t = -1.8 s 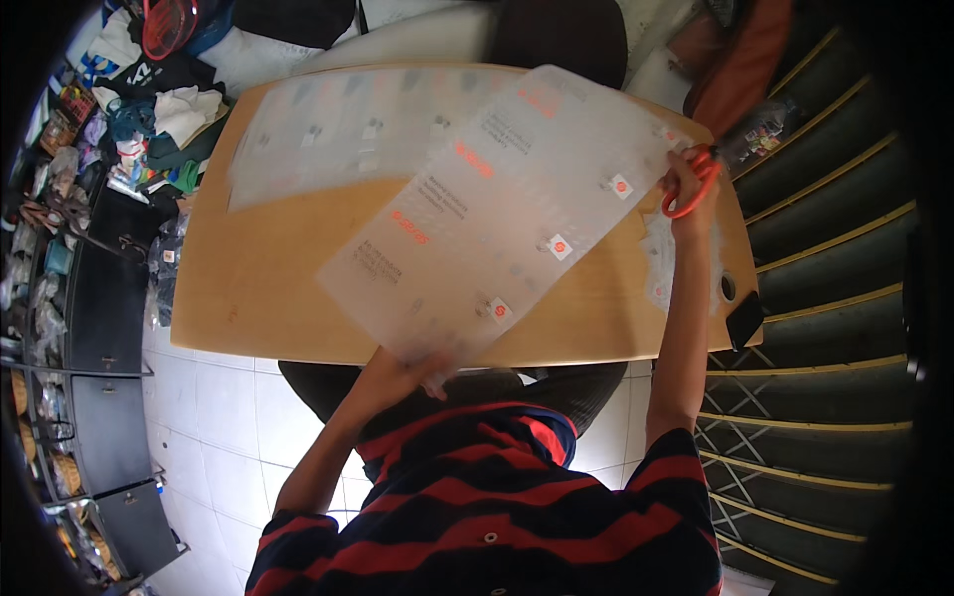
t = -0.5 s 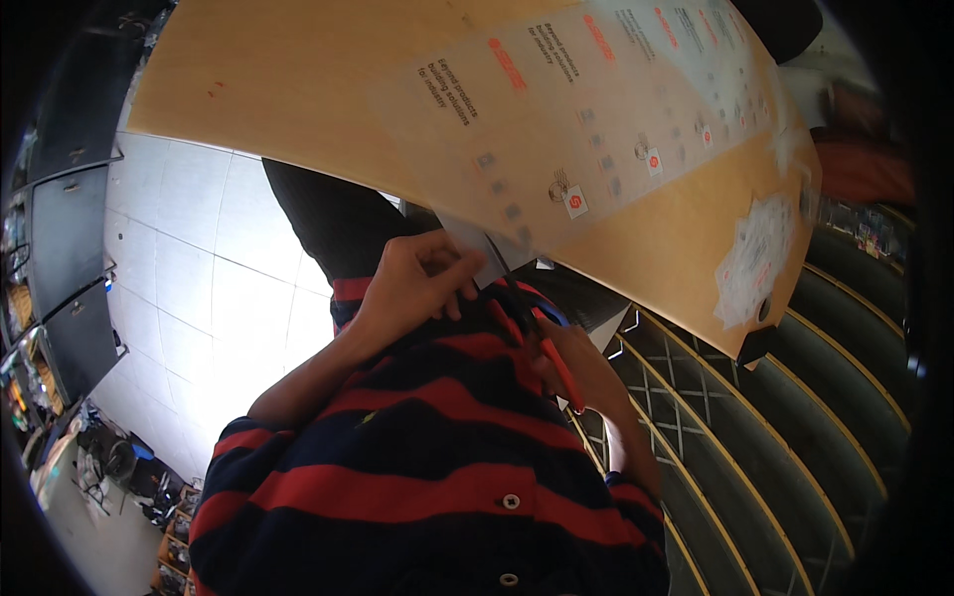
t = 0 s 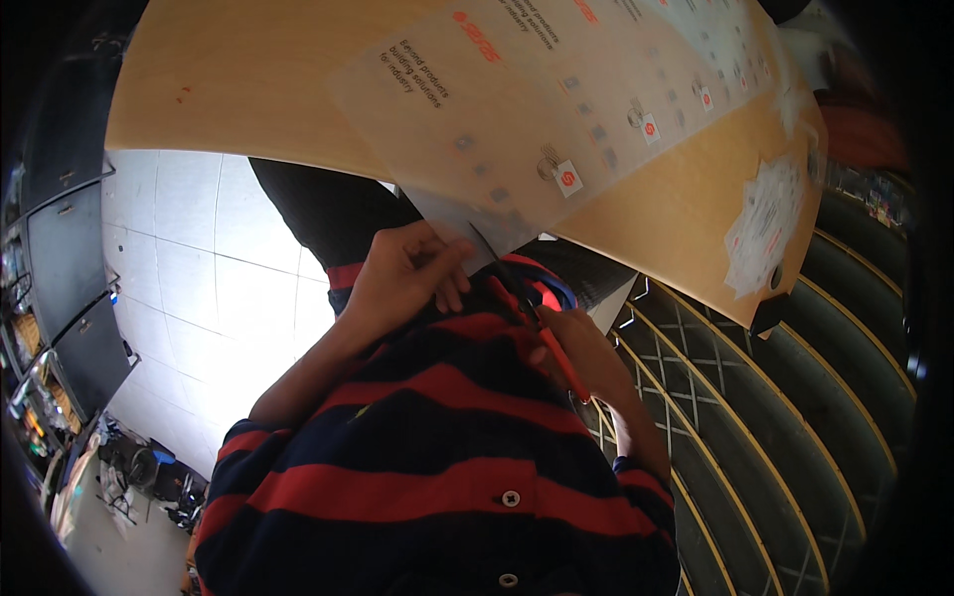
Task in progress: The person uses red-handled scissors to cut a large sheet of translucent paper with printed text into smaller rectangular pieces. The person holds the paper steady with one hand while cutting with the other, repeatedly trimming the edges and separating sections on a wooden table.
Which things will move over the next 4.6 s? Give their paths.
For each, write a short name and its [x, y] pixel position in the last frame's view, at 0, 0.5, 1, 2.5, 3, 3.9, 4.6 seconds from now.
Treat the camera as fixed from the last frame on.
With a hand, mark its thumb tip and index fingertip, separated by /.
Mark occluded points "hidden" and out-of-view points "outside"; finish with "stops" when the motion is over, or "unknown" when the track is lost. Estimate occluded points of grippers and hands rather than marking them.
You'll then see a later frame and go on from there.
red-handled scissors: [528, 310] [529, 317] [530, 315] [526, 308] [517, 288] [505, 281] [502, 278]
large translucent printed sheet: [566, 89] [565, 94] [561, 96] [561, 115] [583, 99] stops
left hand: [463, 246]/[466, 256] [462, 250]/[465, 259] [463, 249]/[464, 259] [471, 262]/[449, 294] [456, 237]/[448, 266] [450, 242]/[444, 260] [431, 214]/[426, 245]
right hand: [519, 361]/[541, 333] [517, 357]/[535, 331] [517, 358]/[532, 340] [513, 352]/[529, 339] [509, 325]/[525, 324] [494, 309]/[498, 303] [492, 306]/[494, 302]

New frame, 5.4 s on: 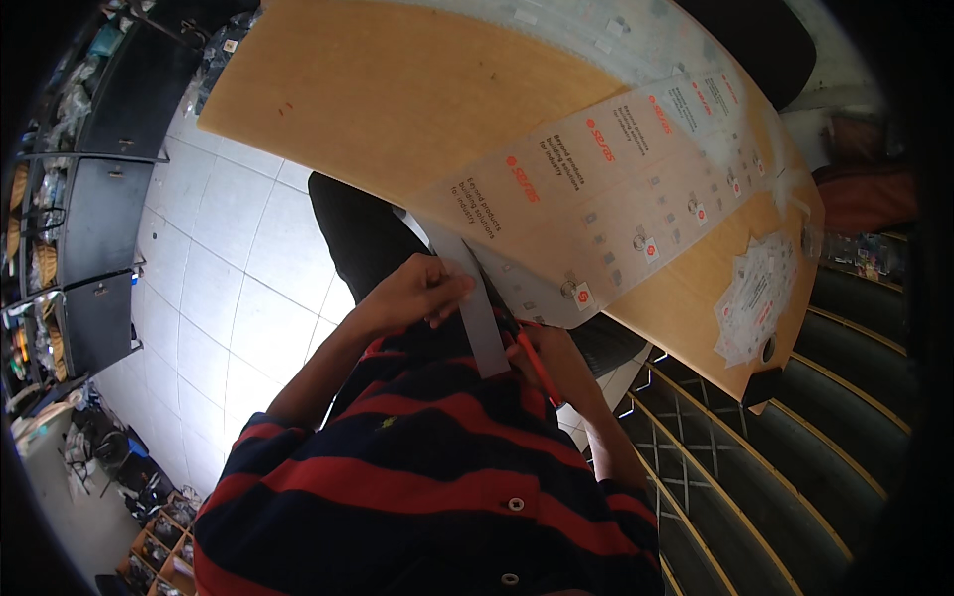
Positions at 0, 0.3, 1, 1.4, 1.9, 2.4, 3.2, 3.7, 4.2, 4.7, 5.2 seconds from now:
red-handled scissors: [514, 328] [514, 328] [508, 323] [501, 314] [463, 268] [533, 259] [779, 175] [773, 184] [609, 356] [580, 355] [566, 347]
large translucent printed sheet: [599, 191] [599, 191] [605, 200] [610, 206] [629, 202] [629, 202] [603, 167] [581, 161] [620, 137] [621, 148] [617, 163]
narrow translucent paper strip: [471, 301] [470, 295] [463, 300] [465, 300] [445, 331] [506, 229] [763, 148] hidden hidden hidden hidden
left hand: [473, 282]/[452, 309] [471, 283]/[458, 306] [470, 280]/[459, 301] [472, 299]/[462, 316] [446, 332]/[431, 340] [492, 253]/[507, 233] [450, 223]/[443, 163] [426, 172]/[430, 137] [531, 56]/[537, 41] [508, 271]/[553, 213] [481, 260]/[522, 244]
right hand: [502, 355]/[514, 350] [500, 353]/[507, 347] [492, 344]/[507, 352] [485, 336]/[497, 338] [444, 301]/[467, 299] [527, 291]/[540, 268] [764, 170]/[762, 192] [767, 173]/[750, 185] [630, 403]/[569, 385] [579, 373]/[559, 401] [571, 362]/[544, 395]

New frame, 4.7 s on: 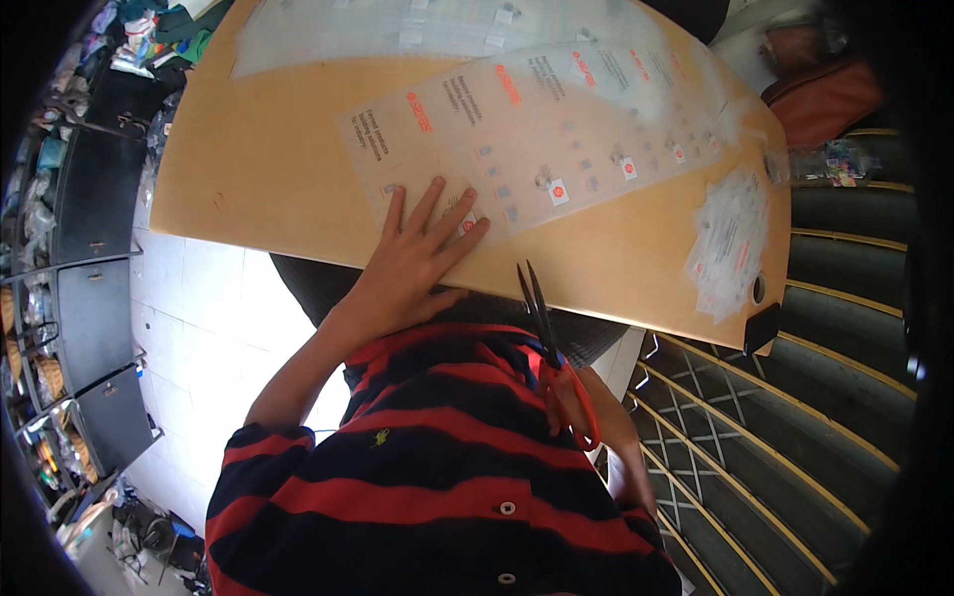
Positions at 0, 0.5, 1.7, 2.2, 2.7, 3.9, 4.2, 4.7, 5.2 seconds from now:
red-handled scissors: [553, 355] [535, 352] [526, 327] [521, 324] [517, 314] [511, 300] [507, 298] [499, 288] [494, 277]
large translucent printed sheet: [544, 137] [541, 154] [543, 172] [545, 174] [545, 169] [535, 176] [531, 176] [525, 176] [518, 178]
left hand: [460, 293]/[485, 226] [429, 291]/[462, 266] [425, 298]/[457, 278] [426, 300]/[455, 284] [429, 303]/[457, 286] [424, 320]/[452, 302] [427, 324]/[455, 306] [421, 329]/[453, 314] [422, 338]/[452, 320]
right hand: [553, 374]/[545, 404] [537, 368]/[529, 401] [529, 342]/[533, 382] [518, 347]/[524, 382] [517, 322]/[522, 378] [510, 301]/[524, 367] [501, 290]/[512, 359] [492, 283]/[508, 350] [489, 272]/[512, 340]

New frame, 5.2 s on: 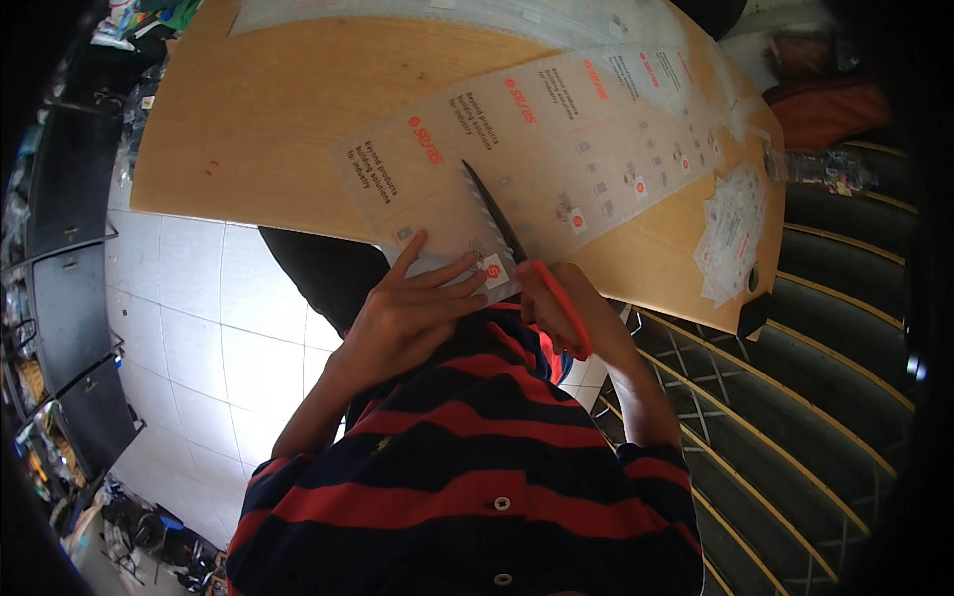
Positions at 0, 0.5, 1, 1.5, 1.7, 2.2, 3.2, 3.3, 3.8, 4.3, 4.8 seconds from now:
red-handled scissors: [522, 258] [516, 248] [511, 235] [500, 218] [493, 206] [460, 162] [686, 267] [704, 285] [588, 352] [585, 346] [586, 372]
large translucent printed sheet: [549, 156] [547, 158] [546, 158] [548, 158] [547, 157] [592, 125] stops
rectangular translucent paper piece with striped border: hidden hidden hidden hidden hidden [425, 220] [593, 226] [589, 191] [586, 237] [588, 228] [613, 203]
left hand: [446, 321]/[481, 302] [449, 323]/[481, 308] [450, 328]/[481, 312] [450, 330]/[481, 314] [449, 329]/[480, 314] [438, 336]/[471, 318] [529, 123]/[531, 94] [540, 126]/[536, 88] [552, 189]/[567, 111] [565, 232]/[629, 173] [586, 206]/[626, 173]
right hand: [520, 253]/[535, 322] [514, 247]/[534, 312] [511, 232]/[530, 298] [505, 214]/[529, 286] [499, 199]/[531, 283] [454, 163]/[506, 243] [654, 279]/[641, 291] [679, 286]/[656, 303] [606, 373]/[554, 377] [593, 369]/[553, 382] [595, 392]/[560, 403]

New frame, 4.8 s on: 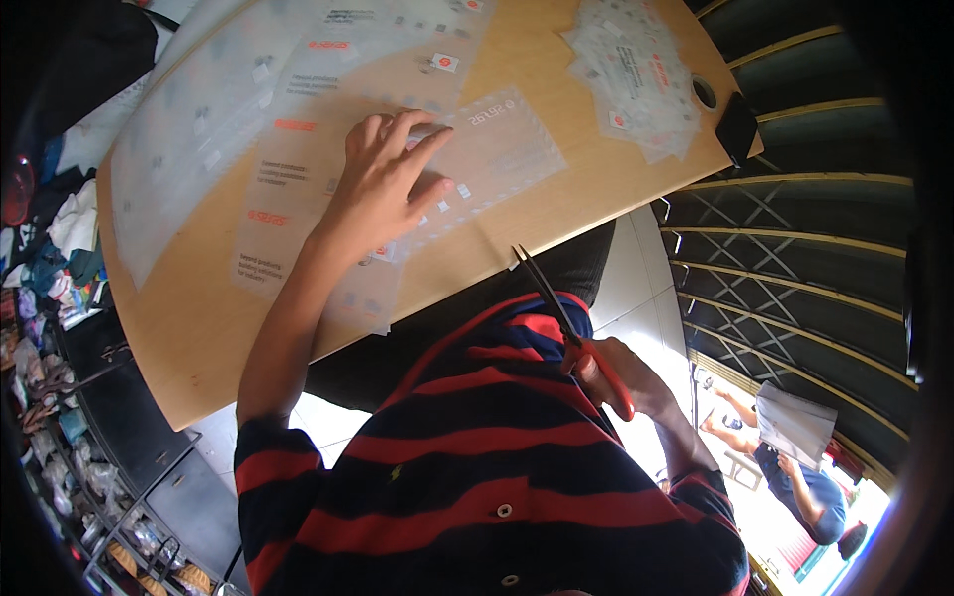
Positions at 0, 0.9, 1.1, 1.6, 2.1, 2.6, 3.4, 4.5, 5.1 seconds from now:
red-handled scissors: [571, 335] [609, 284] [590, 289] [584, 307] [593, 282] [606, 277] [557, 289] [551, 292] [553, 279]
rectangular translucent paper piece with striped border: [465, 167] [477, 173] [465, 173] [480, 174] [486, 173] [498, 177] [484, 190] stops
left hand: [446, 192]/[450, 131] [489, 231]/[478, 139] [481, 231]/[481, 132] [474, 222]/[488, 130] [484, 233]/[481, 128] [481, 210]/[478, 129] [483, 217]/[484, 144] [498, 233]/[482, 138] [497, 234]/[482, 128]
right hand: [577, 359]/[575, 373] [621, 283]/[606, 336] [594, 311]/[587, 339] [593, 326]/[578, 343] [601, 298]/[588, 335] [620, 302]/[594, 318] [556, 321]/[559, 325] [548, 312]/[555, 348] [546, 296]/[560, 333]

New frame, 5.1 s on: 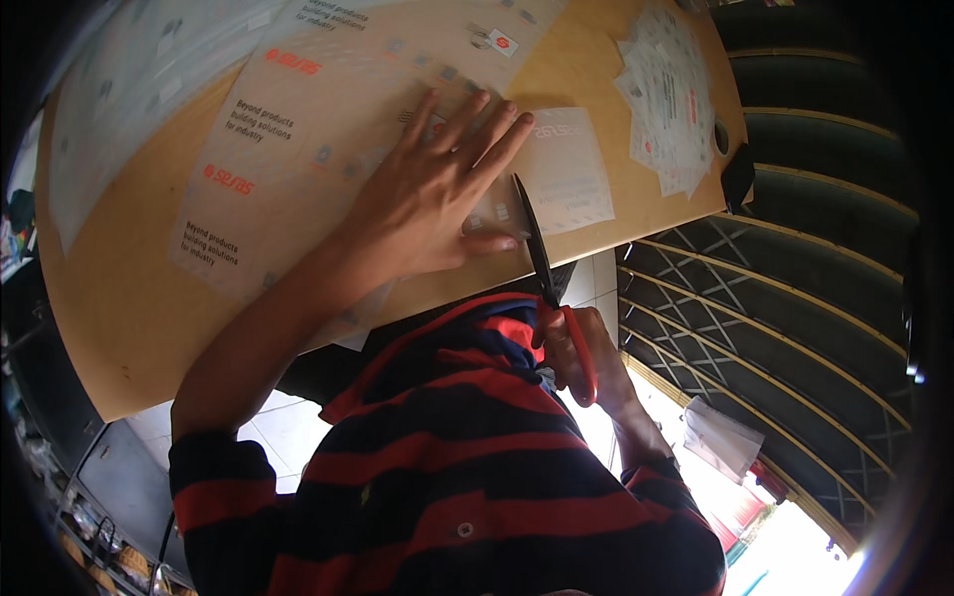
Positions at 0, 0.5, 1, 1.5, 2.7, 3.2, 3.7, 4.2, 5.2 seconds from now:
red-handled scissors: [550, 294] [550, 287] [561, 267] [557, 258] [546, 221] [556, 216] [579, 250] [561, 295] [650, 281]
rectangular translucent paper piece with striped border: [499, 179] [486, 178] [476, 176] hidden [504, 184] [505, 200] [506, 226] stops
left hand: [501, 235]/[524, 117] [507, 218]/[480, 99] [518, 223]/[484, 100] unknown
right hand: [548, 314]/[543, 347] [542, 323]/[542, 337] [548, 318]/[543, 305] [557, 263]/[555, 319] [550, 219]/[549, 297] [548, 214]/[563, 293] [581, 272]/[549, 300] [553, 319]/[532, 340] [637, 310]/[584, 279]

